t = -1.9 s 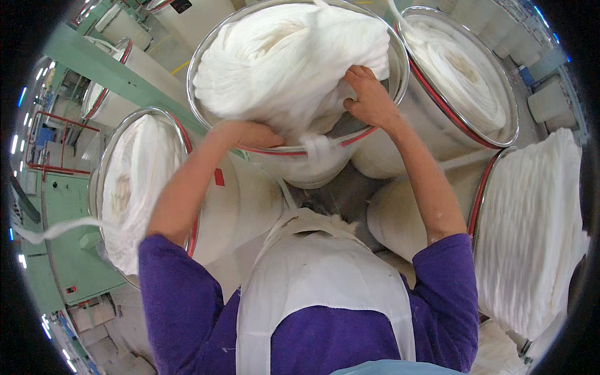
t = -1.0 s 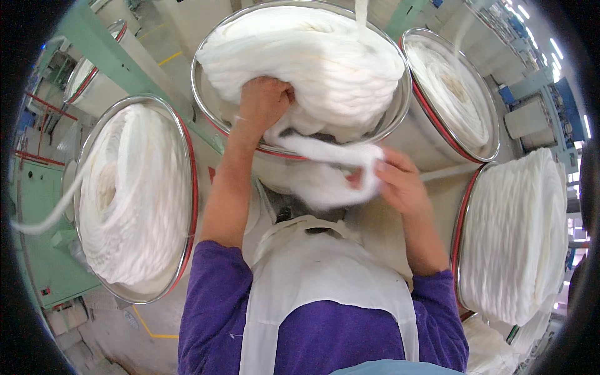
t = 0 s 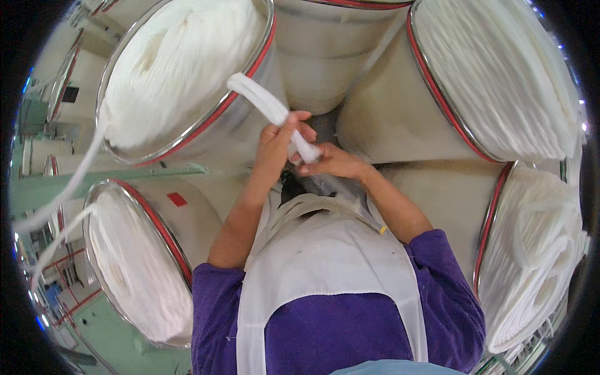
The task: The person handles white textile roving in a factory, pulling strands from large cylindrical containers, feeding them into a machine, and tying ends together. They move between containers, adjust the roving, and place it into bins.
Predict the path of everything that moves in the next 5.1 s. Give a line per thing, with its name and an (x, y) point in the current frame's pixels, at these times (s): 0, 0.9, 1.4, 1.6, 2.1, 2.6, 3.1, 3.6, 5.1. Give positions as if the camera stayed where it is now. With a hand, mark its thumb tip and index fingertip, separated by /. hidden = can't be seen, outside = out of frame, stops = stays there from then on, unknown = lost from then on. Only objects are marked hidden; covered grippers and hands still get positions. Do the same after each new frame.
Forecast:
white roving tail strand: (274, 111) (266, 117) (261, 121) (260, 123) (255, 134) (256, 127) (254, 122) (250, 125) (230, 153)
red-rimmed can heaped with roving: (450, 94) (450, 94) (450, 94) (450, 94) (467, 92) (450, 115) (443, 134) (431, 141) (431, 141)
left hand: (293, 116)/(308, 116) (279, 139)/(290, 128) (271, 146)/(280, 140) (271, 151)/(281, 148) (262, 167)/(275, 164) (260, 156)/(272, 154) (253, 152)/(265, 150) (243, 159)/(259, 156) (252, 219)/(292, 200)
right hand: (303, 172)/(295, 164) (358, 213)/(357, 213) (429, 136)/(435, 124) (440, 100)/(450, 91) (422, 81)/(435, 81) (433, 201)/(448, 195) (430, 251)/(441, 228) outside (340, 291)/(337, 288)

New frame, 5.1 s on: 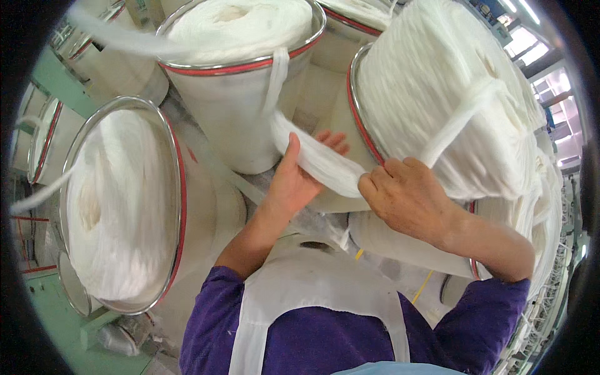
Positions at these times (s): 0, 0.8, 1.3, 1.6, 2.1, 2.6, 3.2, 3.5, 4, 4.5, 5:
white roving tail strand: (277, 98) (277, 94) (302, 103) (303, 103) (303, 101) (298, 96) (297, 97) (296, 92) (296, 91) (297, 90) (291, 95)
long white roving strand: (441, 141) (416, 163) (422, 162) (411, 162) (414, 171) (420, 165) (408, 144) (403, 158) (423, 152) stops
thin wooden stick: hidden hidden hidden hidden hidden hidden hidden hidden (336, 141) (346, 138) (352, 148)
left hand: (297, 138)/(329, 134) (270, 121)/(276, 115) (309, 125)/(319, 131) (313, 131)/(318, 136) (314, 130)/(320, 131) (318, 125)/(321, 110) (300, 120)/(302, 105) (303, 120)/(309, 105) (309, 114)/(316, 105) (311, 113)/(315, 107) (305, 111)/(310, 97)
right hand: (380, 194)/(380, 185) (322, 169)/(321, 180) (353, 142)/(347, 156) (321, 147)/(331, 137) (339, 141)/(351, 133) (328, 161)/(339, 154) (275, 217)/(276, 208) (328, 226)/(323, 216) (345, 160)/(345, 146) (365, 159)/(376, 161) (362, 161)/(373, 160)

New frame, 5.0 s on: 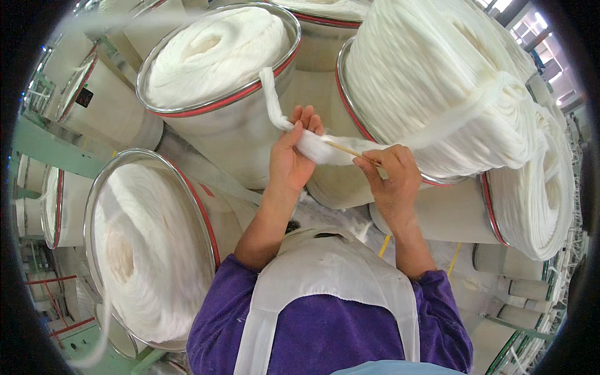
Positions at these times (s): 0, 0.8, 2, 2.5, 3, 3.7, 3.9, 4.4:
white roving tail strand: (278, 112) (276, 104) (263, 101) (260, 106) (286, 126) stops
red-rimmed can heaped with roving: (492, 202) (492, 202) (492, 202) (492, 202) (505, 195) (482, 197) (484, 210) (464, 257)
long white roving strand: (417, 139) (424, 132) (404, 132) (430, 145) (383, 305) stops
left hand: (296, 125)/(298, 109) (291, 103)/(296, 95) (271, 102)/(283, 104) (253, 122)/(272, 117) (284, 223)/(292, 220) (315, 274)/(317, 271) (315, 271)/(318, 268) (295, 290)/(297, 288)
right hand: (361, 161)/(372, 158) (362, 161)/(372, 162) (385, 206)/(392, 177) (388, 221)/(399, 191) (490, 190)/(496, 186) (483, 211)/(484, 205) (489, 246)/(490, 240) (458, 301)/(458, 298)

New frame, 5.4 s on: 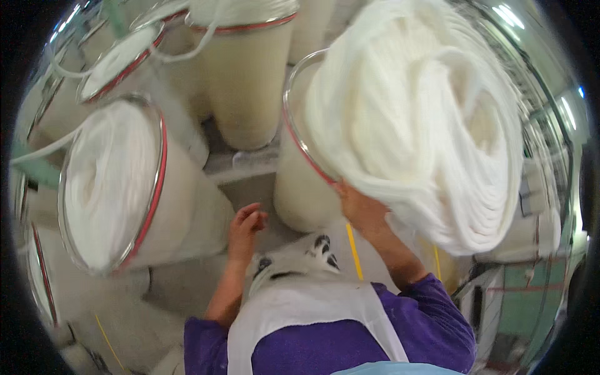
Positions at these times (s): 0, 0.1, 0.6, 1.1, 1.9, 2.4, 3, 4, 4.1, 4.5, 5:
red-rimmed can heaped with roving: (389, 141) (394, 138) (372, 164) (333, 188) stops
long white roving strand: hidden (457, 67) (457, 67) (465, 56) (186, 260) (201, 224) stops
red-rimmed can of coiled roving: (136, 192) (136, 192) (136, 192) (136, 192) (136, 192) (125, 194) (133, 252) (123, 252) (126, 251) (120, 255) (124, 241)
left hand: (253, 215)/(257, 208) (234, 199)/(238, 190) (307, 210)/(316, 141) (539, 45)/(487, 50) (126, 318)/(119, 305) (141, 283)/(138, 268) (91, 306)/(89, 301) (136, 302)/(139, 289) (128, 307)/(132, 290) (120, 306)/(126, 301) (130, 299)/(138, 286)
right hand: (341, 192)/(342, 185) (322, 184)/(326, 171) (246, 244)/(254, 231) (260, 331)/(257, 324) (169, 310)/(169, 297) (150, 268)/(149, 255) (144, 298)/(145, 282) (118, 281)/(120, 274) (119, 291)/(121, 284) (143, 292)/(151, 281) (150, 284)/(150, 273)

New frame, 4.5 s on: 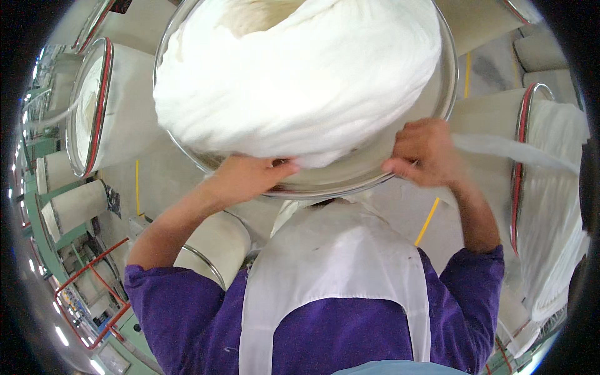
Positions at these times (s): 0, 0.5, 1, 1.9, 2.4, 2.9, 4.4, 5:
long white roving strand: (506, 148) (506, 148) (506, 148) (506, 148) (506, 148) (506, 148) (471, 109) (488, 129)
red-rimmed can of coiled roving: (302, 94) (321, 82) (310, 56) (325, 58) (321, 62) (321, 63) (312, 56) (312, 56)
white roving tail strand: hidden (378, 140) (361, 129) (358, 275) (451, 258) (406, 211) (374, 199) (347, 168)
left hand: (302, 168)/(294, 160) (357, 170)/(360, 153) (337, 155)/(331, 144) (305, 99)/(317, 88) (321, 139)/(346, 132) (363, 203)/(371, 166) (401, 186)/(405, 186) (348, 190)/(354, 176)
right hand: (385, 170)/(402, 161) (373, 158)/(360, 140) (371, 139)/(363, 126) (442, 327)/(423, 329) (522, 333)/(526, 324) (449, 252)/(451, 256) (386, 223)/(385, 214) (387, 222)/(387, 217)

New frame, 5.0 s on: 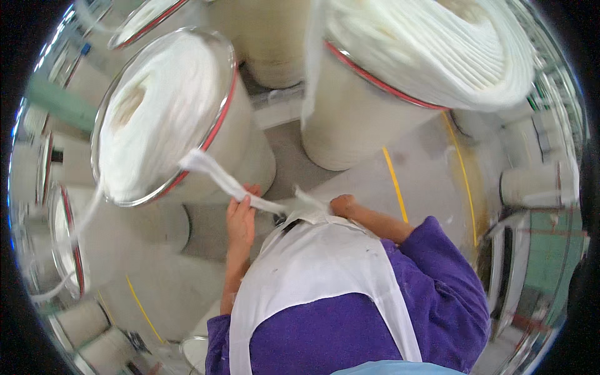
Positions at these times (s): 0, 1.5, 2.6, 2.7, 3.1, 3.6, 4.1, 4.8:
thin wooden stick: hidden hidden hidden hidden hidden (279, 159) (257, 153) (286, 147)
long white roving strand: (312, 66) (320, 109) (277, 89) (279, 80) (300, 97) (266, 98) (259, 92) (252, 90)
white roving tail strand: (230, 183) (245, 166) (210, 153) (217, 150) (221, 154) (198, 160) stops
left hand: (245, 199)/(246, 187) (268, 172)/(272, 163) (248, 150)/(233, 126) (255, 145)/(243, 119) (260, 147)/(255, 121) (214, 158)/(216, 128) (215, 156)/(215, 136) (225, 156)/(224, 142)
right hand: (334, 211)/(332, 208) (282, 173)/(284, 152) (281, 228)/(272, 218) (272, 235)/(269, 230) (285, 211)/(275, 206) (343, 163)/(333, 165) (314, 164)/(303, 161) (320, 149)/(329, 146)

